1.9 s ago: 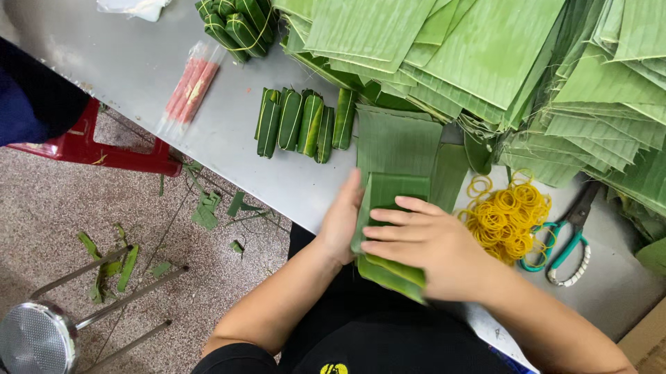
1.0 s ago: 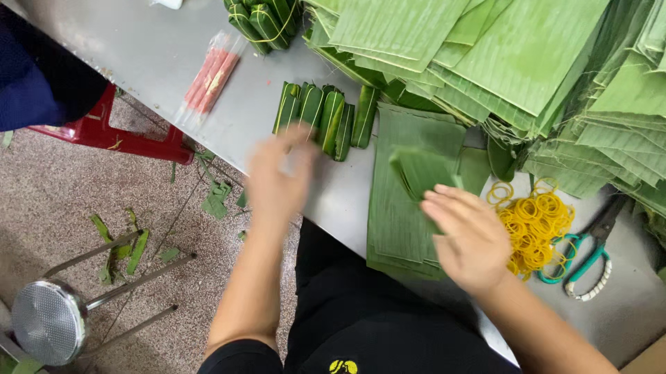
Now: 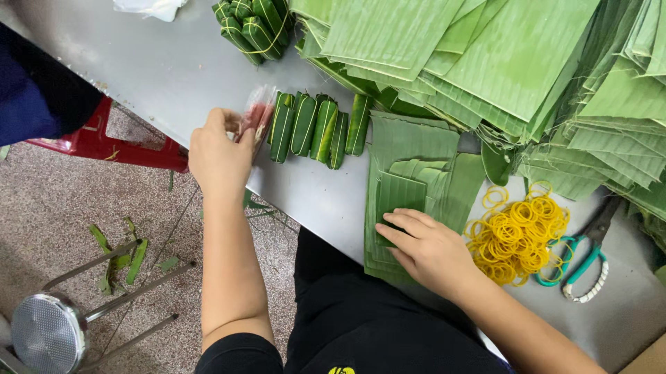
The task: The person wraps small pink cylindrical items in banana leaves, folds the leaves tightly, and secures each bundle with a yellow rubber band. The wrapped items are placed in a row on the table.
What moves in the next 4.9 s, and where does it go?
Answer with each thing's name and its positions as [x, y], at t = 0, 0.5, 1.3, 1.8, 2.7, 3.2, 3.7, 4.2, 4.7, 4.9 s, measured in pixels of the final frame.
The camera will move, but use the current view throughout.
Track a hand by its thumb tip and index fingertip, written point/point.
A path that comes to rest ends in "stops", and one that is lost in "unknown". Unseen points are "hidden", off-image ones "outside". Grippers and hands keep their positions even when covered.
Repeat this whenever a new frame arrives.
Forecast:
banana leaf wrapper: [408, 197] [410, 199] [416, 200] [412, 198] [411, 211] [412, 208] [407, 202] [411, 193] [411, 172] [409, 157]
pink stick in clear plastic: [248, 117] [376, 213] [408, 224] hidden hidden hidden hidden hidden hidden hidden
left hand: [251, 133]/[233, 118] [369, 217]/[377, 196] [392, 233]/[390, 217] [398, 217]/[399, 206] [390, 264]/[400, 256] [400, 215]/[400, 206] [399, 221]/[394, 205] [402, 204]/[405, 187] [396, 181]/[400, 167] [395, 164]/[402, 144]
right hand: [391, 250]/[379, 226] [405, 247]/[397, 218] [417, 243]/[422, 227] [420, 232]/[416, 212] [416, 233]/[409, 213] [414, 228]/[422, 209] [411, 224]/[409, 200] [417, 210]/[415, 183] [421, 186]/[417, 161] [426, 173]/[419, 152]

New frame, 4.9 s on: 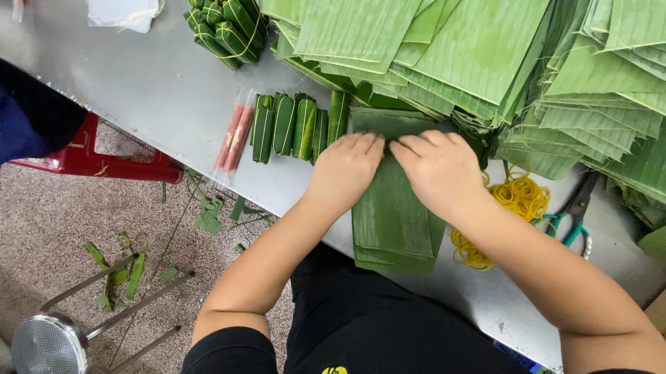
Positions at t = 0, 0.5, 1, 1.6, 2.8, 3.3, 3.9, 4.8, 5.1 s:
banana leaf wrapper: [387, 149] [388, 141] [383, 217] [410, 231] [391, 217] [417, 242] [401, 234] [404, 222] [395, 218]
left hand: [375, 157]/[379, 136] [383, 159]/[386, 112] [381, 225]/[390, 201] [395, 272]/[398, 182] [393, 249]/[390, 198] [399, 266]/[416, 212] [405, 273]/[392, 194] [400, 273]/[404, 184] [390, 253]/[383, 180]
right hand: [405, 163]/[397, 142] [399, 160]/[398, 129] [400, 241]/[400, 190] [417, 266]/[422, 204] [405, 229]/[401, 200] [424, 224]/[413, 216] [473, 184]/[479, 181] [429, 220]/[424, 213] [428, 240]/[414, 231]

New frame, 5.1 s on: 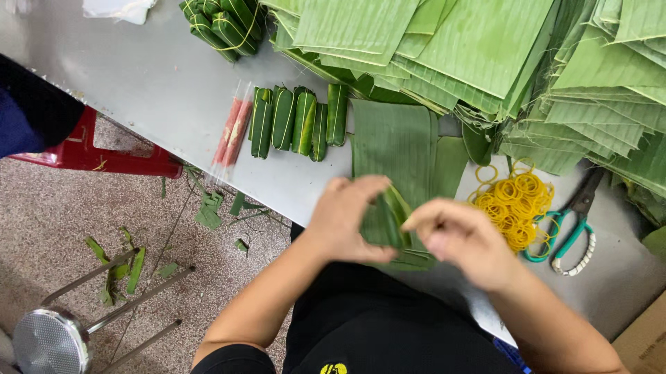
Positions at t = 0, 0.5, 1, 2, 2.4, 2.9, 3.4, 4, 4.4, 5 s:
banana leaf wrapper: [395, 216] [370, 196] [405, 233] [346, 173] [324, 123] hidden hidden [325, 123] stops
banana leaf wrapper: hidden hidden hidden [354, 27] [346, 24] [356, 119] [374, 131] [276, 132] [317, 159] [368, 152]
torn banana leaf strip: hidden hidden hidden hidden hidden hidden hidden [440, 99] [385, 86] [464, 60]
yellow rubber band: [404, 220] [371, 218] [410, 224] [339, 173] hidden hidden hidden hidden hidden hidden
left hand: [390, 251]/[384, 178] [349, 195]/[381, 171] [419, 251]/[398, 198] [350, 212]/[333, 139] [336, 169]/[335, 136] [326, 144]/[344, 129] [366, 180]/[383, 166] [269, 149]/[302, 128] [322, 163]/[325, 132] [375, 221]/[400, 199]
right hand: [429, 239]/[415, 229] [400, 262]/[394, 245] [415, 215]/[407, 178] [407, 150]/[403, 141] [370, 60]/[371, 18] [402, 219]/[397, 186] [412, 185]/[408, 173] [445, 125]/[445, 111] [448, 91]/[448, 90] [432, 137]/[433, 111]

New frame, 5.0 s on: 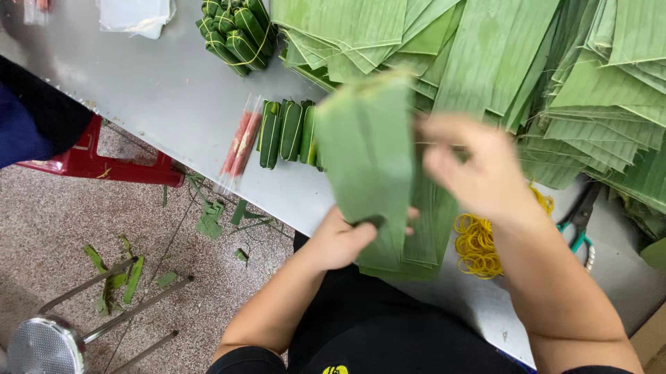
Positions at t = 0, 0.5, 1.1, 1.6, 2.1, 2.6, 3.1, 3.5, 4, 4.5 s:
banana leaf wrapper: [369, 161] [388, 237] [388, 242] [386, 195] [392, 197] [391, 191] [391, 191] [393, 191] [395, 206] [394, 191]
pink stick in clear plastic: [236, 142] [236, 142] [236, 142] [237, 126] [222, 143] [369, 207] [400, 208] [409, 207] hidden hidden
left hand: [376, 228]/[400, 207] [373, 196]/[393, 199] [388, 252]/[394, 234] [237, 139]/[231, 136] [232, 151]/[214, 125] [357, 208]/[364, 202] [380, 216]/[370, 218] [394, 233]/[399, 213] [390, 225]/[387, 211] [387, 205]/[388, 190]
right hand: [431, 148]/[431, 123] [395, 298]/[375, 240] [396, 237]/[386, 221] [392, 235]/[372, 218] [392, 234]/[374, 218] [399, 225]/[398, 216] [412, 217]/[423, 215] [413, 234]/[409, 214] [405, 226]/[407, 207] [399, 205]/[401, 185]

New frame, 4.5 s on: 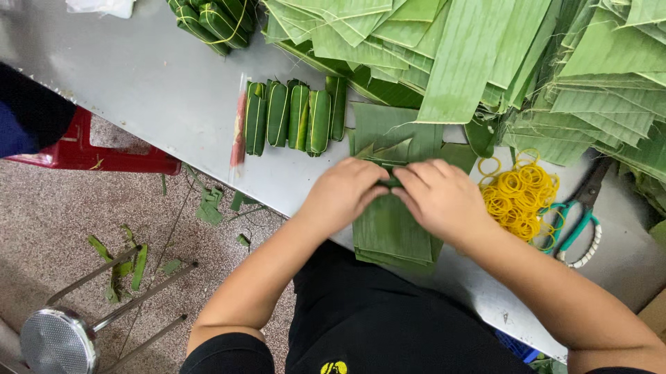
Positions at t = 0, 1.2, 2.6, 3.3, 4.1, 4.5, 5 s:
banana leaf wrapper: [390, 177] [391, 209] [392, 168] [387, 188] [370, 200] [396, 222] [391, 236]
left hand: [383, 192]/[384, 176] [375, 227]/[378, 216] [384, 181]/[385, 158] [394, 200]/[380, 147] [385, 214]/[372, 158] [384, 258]/[384, 171] [389, 246]/[398, 197]
right hand: [396, 191]/[397, 170] [404, 239]/[400, 203] [406, 185]/[400, 159] [412, 194]/[418, 138] [380, 250]/[373, 211] [393, 256]/[402, 187] [391, 254]/[383, 211]

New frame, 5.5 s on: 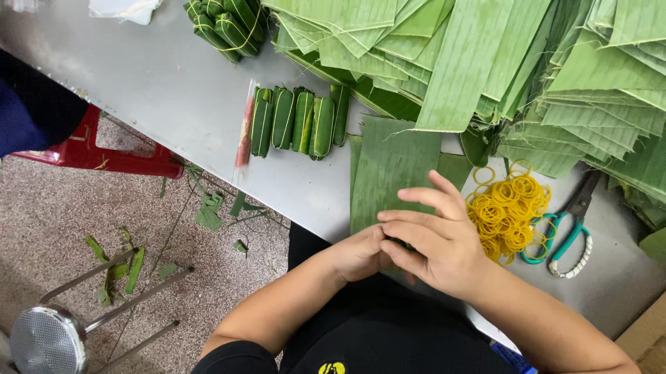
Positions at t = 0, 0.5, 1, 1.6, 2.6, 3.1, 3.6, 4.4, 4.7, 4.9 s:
banana leaf wrapper: [401, 244] [409, 223] [431, 225] [431, 244] [405, 254] [378, 204] [365, 214] [396, 237] [381, 255] [323, 169]
yellow rubber band: hidden hidden hidden hidden [423, 204] [369, 206] [364, 221] [417, 243] [394, 256] [327, 169]
left hand: [375, 233]/[422, 230] [409, 267]/[406, 182] [406, 242]/[427, 218] [429, 275]/[424, 211] [395, 295]/[402, 204] [374, 247]/[381, 168] [389, 232]/[332, 176] [395, 276]/[404, 189] [372, 288]/[393, 199] [330, 206]/[313, 137]
right hand: [388, 241]/[388, 227] [427, 209]/[417, 189] [433, 225]/[418, 213] [458, 199]/[447, 185] [438, 191]/[430, 200] [389, 252]/[399, 249] [467, 220]/[422, 205] [423, 220]/[405, 204] [419, 215]/[405, 213] [410, 183]/[414, 163]

